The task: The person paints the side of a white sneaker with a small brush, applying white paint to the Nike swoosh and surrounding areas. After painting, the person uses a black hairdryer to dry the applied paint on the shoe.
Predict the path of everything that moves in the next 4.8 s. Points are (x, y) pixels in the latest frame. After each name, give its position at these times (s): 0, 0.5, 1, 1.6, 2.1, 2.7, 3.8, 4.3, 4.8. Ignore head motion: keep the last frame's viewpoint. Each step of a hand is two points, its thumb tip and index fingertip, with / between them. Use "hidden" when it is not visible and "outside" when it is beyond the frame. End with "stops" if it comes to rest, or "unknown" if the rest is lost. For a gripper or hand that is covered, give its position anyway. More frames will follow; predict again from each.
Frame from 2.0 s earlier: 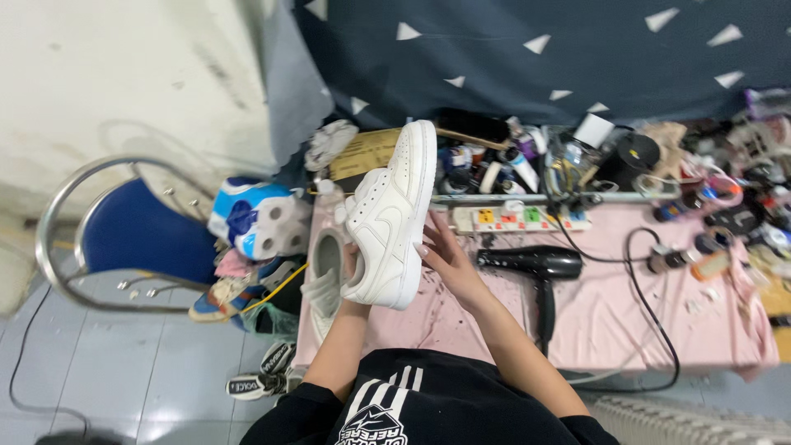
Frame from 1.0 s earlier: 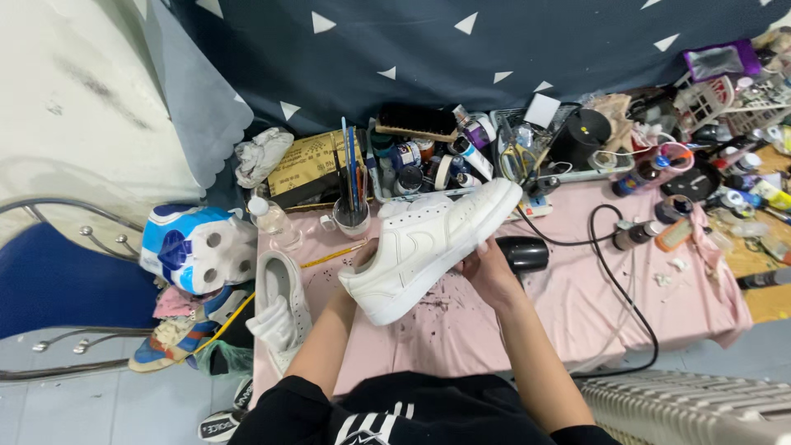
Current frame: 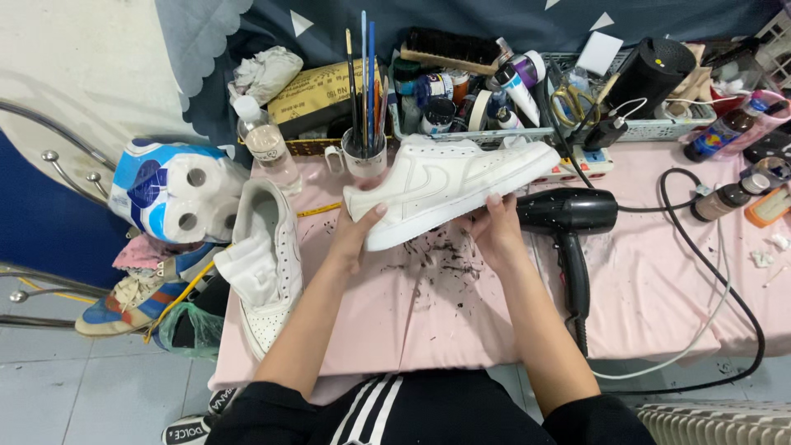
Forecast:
white Nike sneaker: (445, 188) (421, 182) (421, 176) (430, 184) (448, 195) (474, 195) stops
small jar of white paint: hidden (450, 218) (450, 218) (468, 227) (466, 291) stops
thin clear-handled paintbrush: hidden hidden (522, 223) (520, 201) (533, 244) (552, 282) (508, 282) (551, 275) (563, 253)
left hand: (385, 207)/(369, 182) (376, 220)/(357, 207) (375, 216)/(362, 204) (386, 223)/(367, 209) (406, 226)/(382, 208) (419, 212)/(404, 194) (421, 210)/(407, 190) (421, 208)/(407, 189) (414, 206)/(403, 188)
right hand: (494, 194)/(492, 175) (479, 223)/(491, 210) (526, 208)/(527, 198) (455, 234)/(495, 219) (478, 310)/(509, 279) (552, 276)/(556, 265) (483, 280)/(495, 291) (510, 267)/(505, 280) (557, 245)/(555, 251)

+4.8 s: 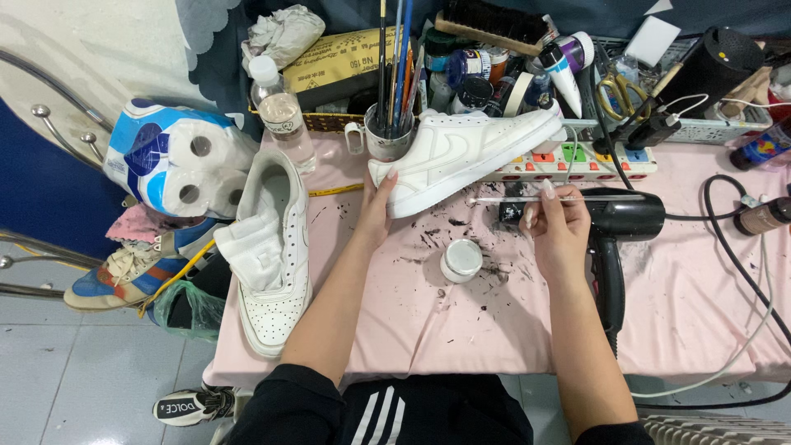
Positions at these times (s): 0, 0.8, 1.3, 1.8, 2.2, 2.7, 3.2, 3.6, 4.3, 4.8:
thin clear-handled paintbrush: (556, 199) (536, 203) (544, 205) (541, 202) (507, 213) (507, 211) (497, 219) (492, 227) (515, 215) (512, 214)
left hand: (393, 174)/(379, 161) (399, 173)/(392, 157) stops
right hand: (550, 191)/(548, 198) (515, 193)/(520, 199) (518, 191)/(523, 199) (517, 193)/(523, 200) (480, 212)/(483, 215) (474, 207)/(479, 210) (464, 215)/(470, 218) (464, 223)/(469, 222) (484, 210)/(486, 211) (483, 209)/(486, 213)

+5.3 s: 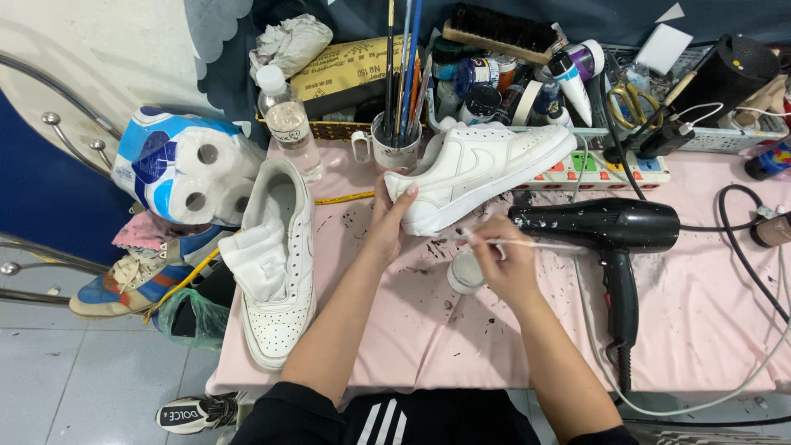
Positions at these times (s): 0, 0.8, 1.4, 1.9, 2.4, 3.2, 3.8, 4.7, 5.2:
thin clear-handled paintbrush: (501, 241) (540, 231) (542, 220) (531, 220) (531, 220) (508, 226) (523, 218) (553, 240) (488, 252)
right hand: (474, 237)/(480, 238) (511, 217)/(516, 223) (522, 207)/(527, 221) (504, 203)/(507, 219) (506, 203)/(508, 222) (479, 214)/(487, 228) (497, 206)/(501, 224) (527, 205)/(529, 226) (477, 227)/(484, 244)

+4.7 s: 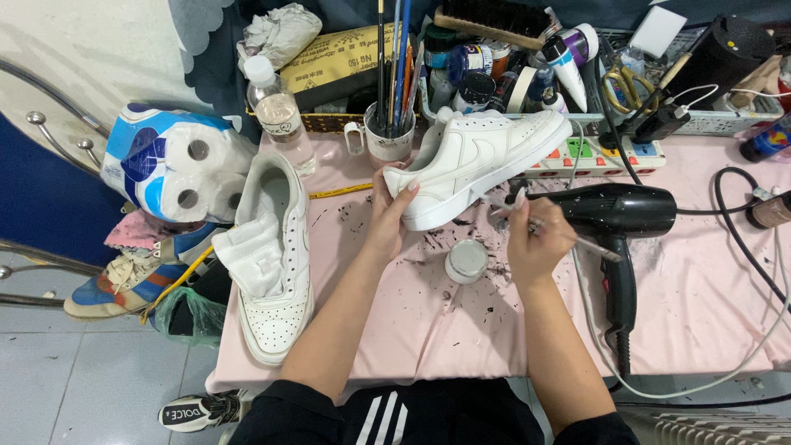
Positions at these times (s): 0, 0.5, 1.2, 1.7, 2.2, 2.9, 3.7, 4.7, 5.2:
thin clear-handled paintbrush: (549, 230) (484, 244) (502, 263) (527, 237) (510, 236) (525, 236) (509, 243) (531, 250) (514, 249)
right hand: (522, 196)/(524, 216) (472, 220)/(479, 236) (471, 229)/(480, 248) (498, 213)/(503, 230) (471, 212)/(475, 229) (496, 204)/(499, 222) (479, 217)/(484, 227) (499, 214)/(503, 233) (478, 218)/(484, 237)

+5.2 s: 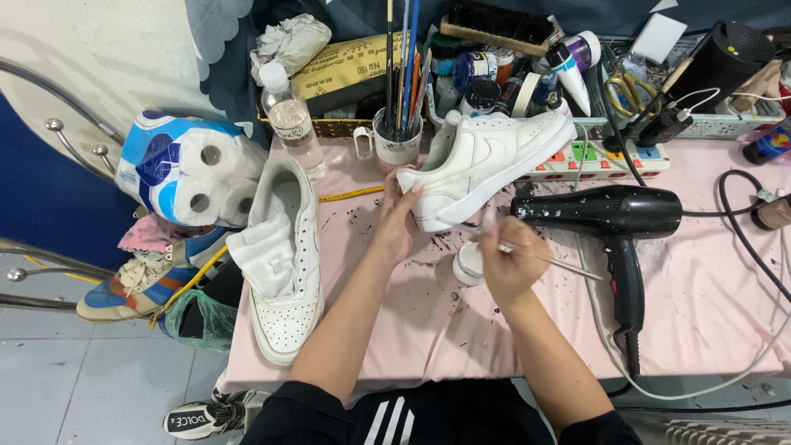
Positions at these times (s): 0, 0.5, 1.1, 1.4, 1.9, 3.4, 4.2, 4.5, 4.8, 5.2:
thin clear-handled paintbrush: (522, 250) (519, 238) (526, 233) (551, 220) (563, 216) (534, 214) (568, 206) (536, 230) (568, 205) (509, 232)
right hand: (486, 220)/(492, 238) (485, 214)/(493, 225) (493, 211)/(497, 226) (521, 193)/(522, 209) (538, 197)/(540, 215) (503, 200)/(507, 217) (540, 187)/(539, 203) (513, 204)/(519, 221) (538, 186)/(536, 201) (506, 210)/(514, 225)

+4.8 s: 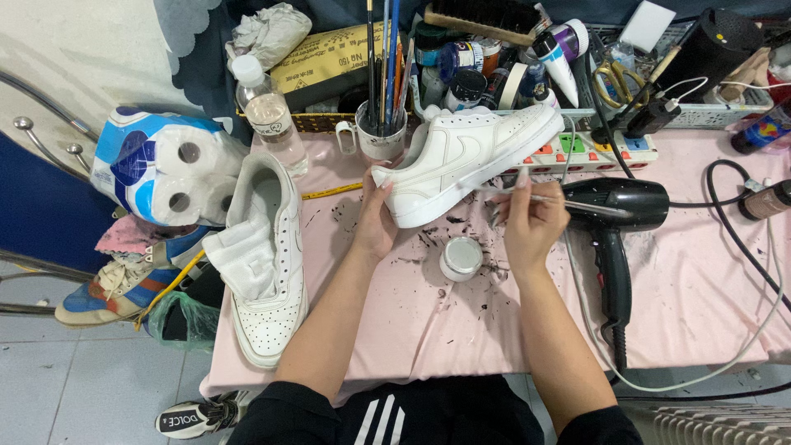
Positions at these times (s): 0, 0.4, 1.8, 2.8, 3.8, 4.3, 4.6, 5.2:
thin clear-handled paintbrush: (551, 200) (492, 229) (484, 235) (580, 191) (550, 201) (530, 228) (568, 199) (528, 207)
right hand: (522, 181)/(519, 197) (489, 207)/(497, 222) (463, 240)/(478, 242) (560, 176)/(560, 193) (522, 184)/(522, 198) (505, 203)/(509, 220) (534, 179)/(533, 195) (509, 192)/(509, 204)

